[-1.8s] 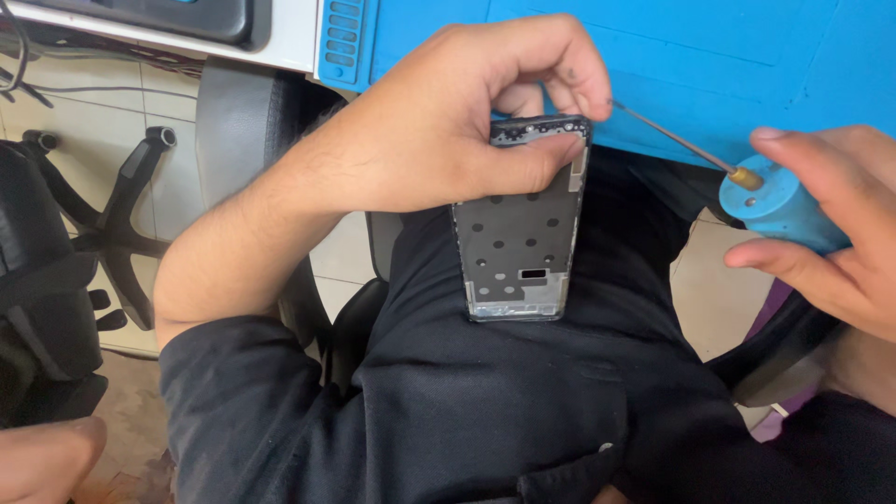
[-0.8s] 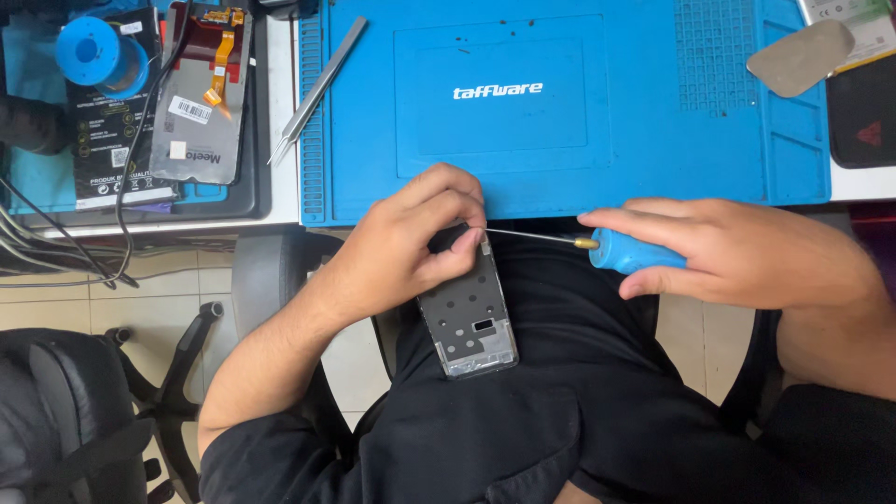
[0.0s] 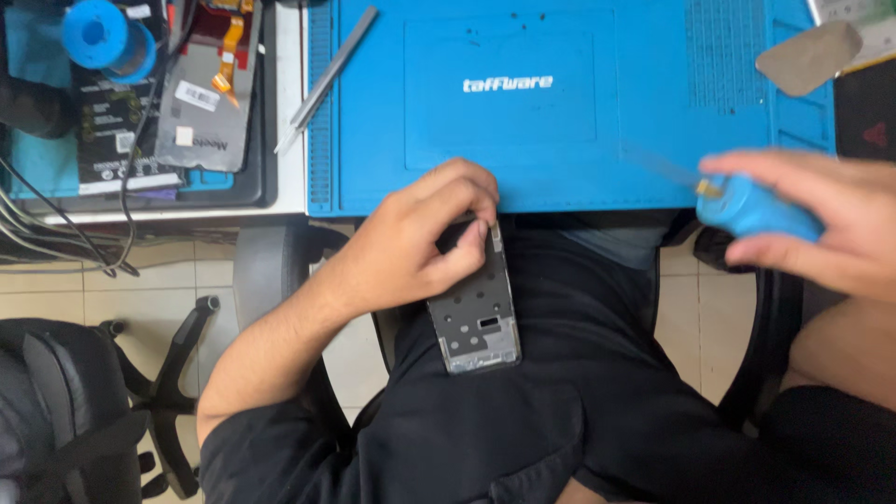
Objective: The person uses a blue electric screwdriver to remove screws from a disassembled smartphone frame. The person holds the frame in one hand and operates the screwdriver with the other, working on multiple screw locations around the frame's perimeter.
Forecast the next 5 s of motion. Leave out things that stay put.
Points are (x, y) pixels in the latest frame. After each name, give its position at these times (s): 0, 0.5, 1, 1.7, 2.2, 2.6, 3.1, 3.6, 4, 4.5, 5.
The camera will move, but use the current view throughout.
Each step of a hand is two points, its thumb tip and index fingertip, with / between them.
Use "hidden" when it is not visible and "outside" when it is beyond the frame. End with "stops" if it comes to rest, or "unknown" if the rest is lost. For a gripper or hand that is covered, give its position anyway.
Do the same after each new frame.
blue electric screwdriver: (756, 213) (552, 252) (624, 246) (639, 251) (643, 250) (642, 252) (634, 264) (630, 270) (597, 286) (624, 330) (623, 330)
disassembled smartphone frame: (472, 297) (465, 292) (537, 261) (555, 257) (558, 254) (558, 259) (551, 271) (545, 282) (521, 299) (490, 280) (493, 272)
left hand: (475, 227)/(475, 221) (473, 212)/(467, 213) (431, 51)/(435, 69) (449, 60)/(447, 65) (441, 56)/(451, 60) (443, 55)/(460, 58) (450, 47)/(455, 34) (451, 37)/outside (541, 253)/(558, 212) (498, 212)/(516, 205) (505, 205)/(522, 192)
right hand: (715, 252)/(689, 159) (524, 273)/(526, 198) (587, 254)/(604, 182) (600, 254)/(623, 187) (603, 252)/(627, 185) (603, 254)/(626, 187) (598, 264)/(616, 199) (593, 274)/(606, 207) (574, 299)/(575, 230) (627, 328)/(581, 276) (626, 327)/(581, 278)

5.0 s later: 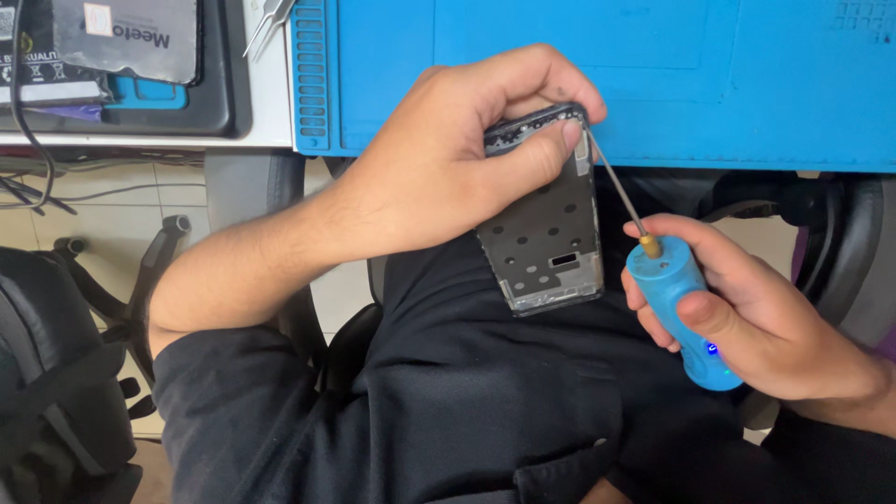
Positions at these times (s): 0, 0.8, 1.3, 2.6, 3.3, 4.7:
blue electric screwdriver: (678, 301) (700, 301) (641, 252) (725, 159) (720, 160) (716, 165)
disassembled smartphone frame: (540, 224) (530, 246) (547, 250) (617, 140) (608, 134) (611, 154)
left hand: (571, 132)/(596, 114) (575, 150)/(597, 147) (612, 140)/(628, 130) outside outside outside
right hand: (688, 301)/(628, 233) (718, 305)/(646, 233) (600, 273)/(615, 171) (664, 160)/(725, 55) (661, 155)/(719, 56) (660, 159)/(712, 63)

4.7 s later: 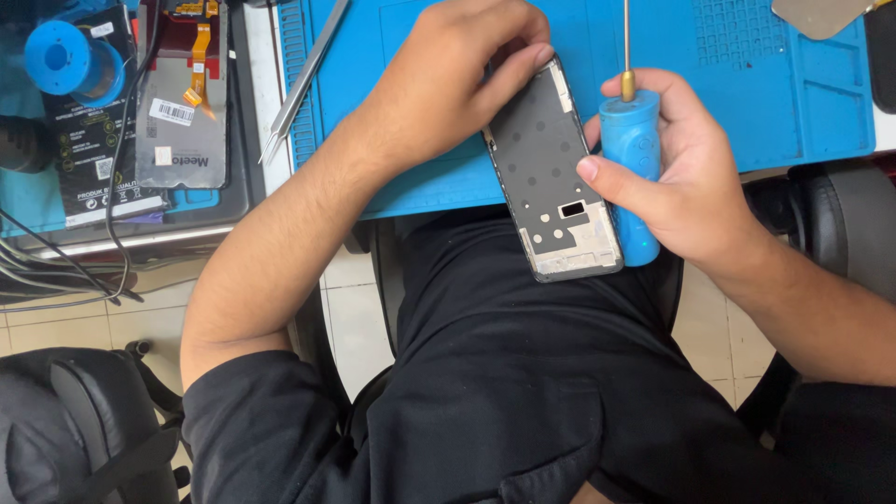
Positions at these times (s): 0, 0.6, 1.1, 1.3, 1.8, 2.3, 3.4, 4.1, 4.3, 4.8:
blue electric screwdriver: (631, 165) (624, 213) (599, 264) (611, 270) (615, 276) (613, 275) (644, 246) (642, 245) (638, 235) (680, 180)
disassembled smartphone frame: (547, 171) (530, 223) (463, 232) (467, 224) (469, 225) (464, 211) (484, 205) (497, 205) (497, 205) (482, 223)
left hand: (543, 57)/(532, 48) (481, 88)/(487, 23) (480, 153)/(501, 149) (469, 149)/(492, 151) (470, 145)/(491, 144) (472, 139)/(483, 134) (480, 141)/(492, 136) (486, 142)/(499, 132) (489, 143)/(501, 135) (491, 162)/(510, 156)
right hand: (587, 169)/(606, 93) (585, 228)/(596, 147) (611, 254)/(579, 198) (614, 267)/(578, 214) (614, 267)/(570, 226) (618, 253)/(567, 226) (631, 266)/(598, 201) (628, 271)/(597, 203) (624, 265)/(601, 189) (648, 220)/(656, 128)

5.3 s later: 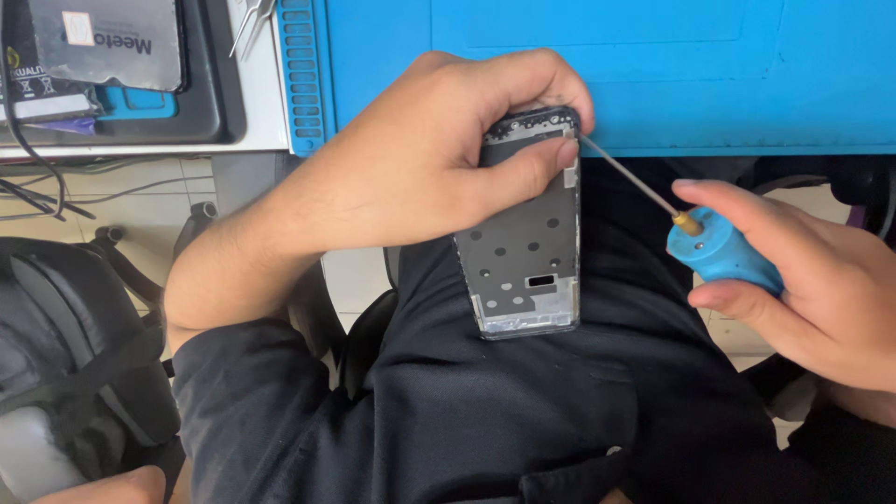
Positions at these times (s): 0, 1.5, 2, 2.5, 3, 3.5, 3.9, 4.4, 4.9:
blue electric screwdriver: (728, 259) (731, 248) (732, 239) (736, 235) (753, 237) (788, 221) (781, 179) (838, 198) (785, 220)
disassembled smartphone frame: (521, 235) (518, 231) (519, 230) (520, 233) (518, 232) (530, 235) (536, 231) (548, 227) (550, 223)
left hand: (562, 158)/(576, 135) (558, 170)/(612, 130) (558, 170)/(595, 115) (565, 159)/(593, 124) (566, 150)/(594, 121) (595, 155)/(620, 130) (600, 155)/(631, 128) (598, 172)/(616, 127) (594, 150)/(611, 127)
right hand: (687, 300)/(686, 189) (686, 289)/(681, 170) (692, 285)/(684, 172) (690, 281)/(682, 170) (710, 277)/(708, 163) (735, 256)/(744, 140) (741, 221)/(717, 131) (779, 241)/(783, 126) (745, 261)/(736, 144)

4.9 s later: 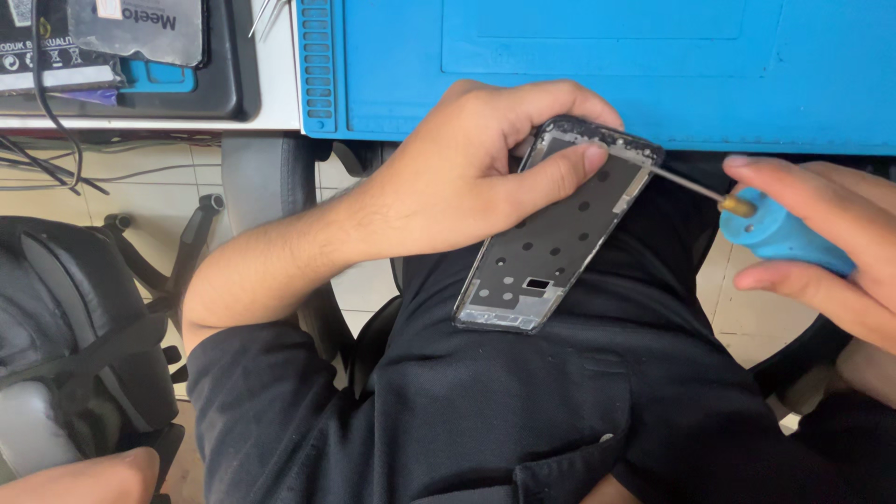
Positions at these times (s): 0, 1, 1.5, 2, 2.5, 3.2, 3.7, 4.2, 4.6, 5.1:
blue electric screwdriver: (787, 238) (751, 224) (747, 226) (738, 232) (734, 237) (730, 234) (736, 233) (762, 232) (751, 226) (748, 227)
right hand: (746, 276)/(742, 160) (706, 265)/(702, 151) (699, 266)/(702, 153) (692, 272)/(694, 162) (686, 276)/(698, 162) (682, 276)/(690, 164) (688, 270)/(704, 155) (711, 272)/(731, 149) (701, 269)/(723, 144) (696, 272)/(711, 148)

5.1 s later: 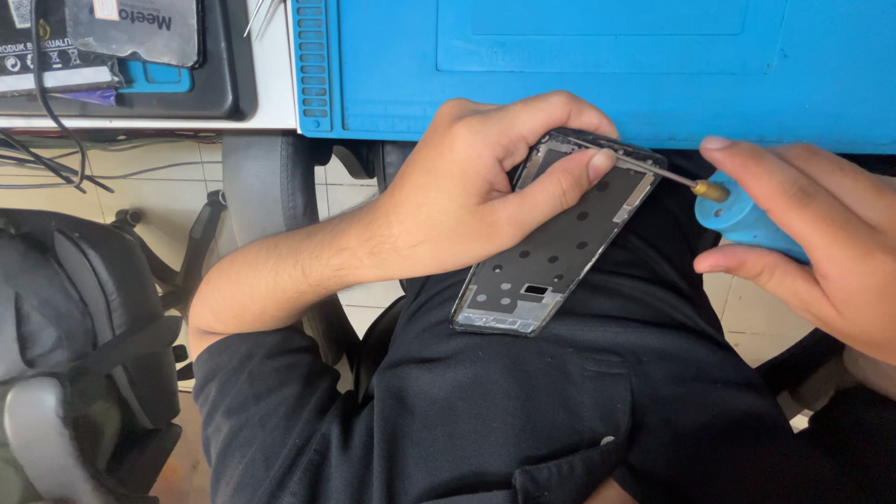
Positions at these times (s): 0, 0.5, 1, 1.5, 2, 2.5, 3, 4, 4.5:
blue electric screwdriver: (750, 223) (750, 225) (757, 227) (763, 231) (765, 228) (769, 234) (768, 234) (761, 235) (759, 231)
left hand: (603, 170)/(616, 142) (604, 174)/(614, 142) (601, 177)/(614, 143) (602, 175)/(616, 148) (603, 168)/(613, 149) (600, 169)/(614, 142) (603, 169)/(613, 145) (576, 152)/(609, 143) (575, 149)/(608, 144)
right hand: (698, 269)/(712, 142) (701, 269)/(713, 148) (710, 273)/(718, 148) (713, 275)/(725, 151) (719, 270)/(729, 149) (719, 275)/(732, 152) (717, 277)/(737, 152) (708, 278)/(730, 153) (710, 279)/(730, 149)

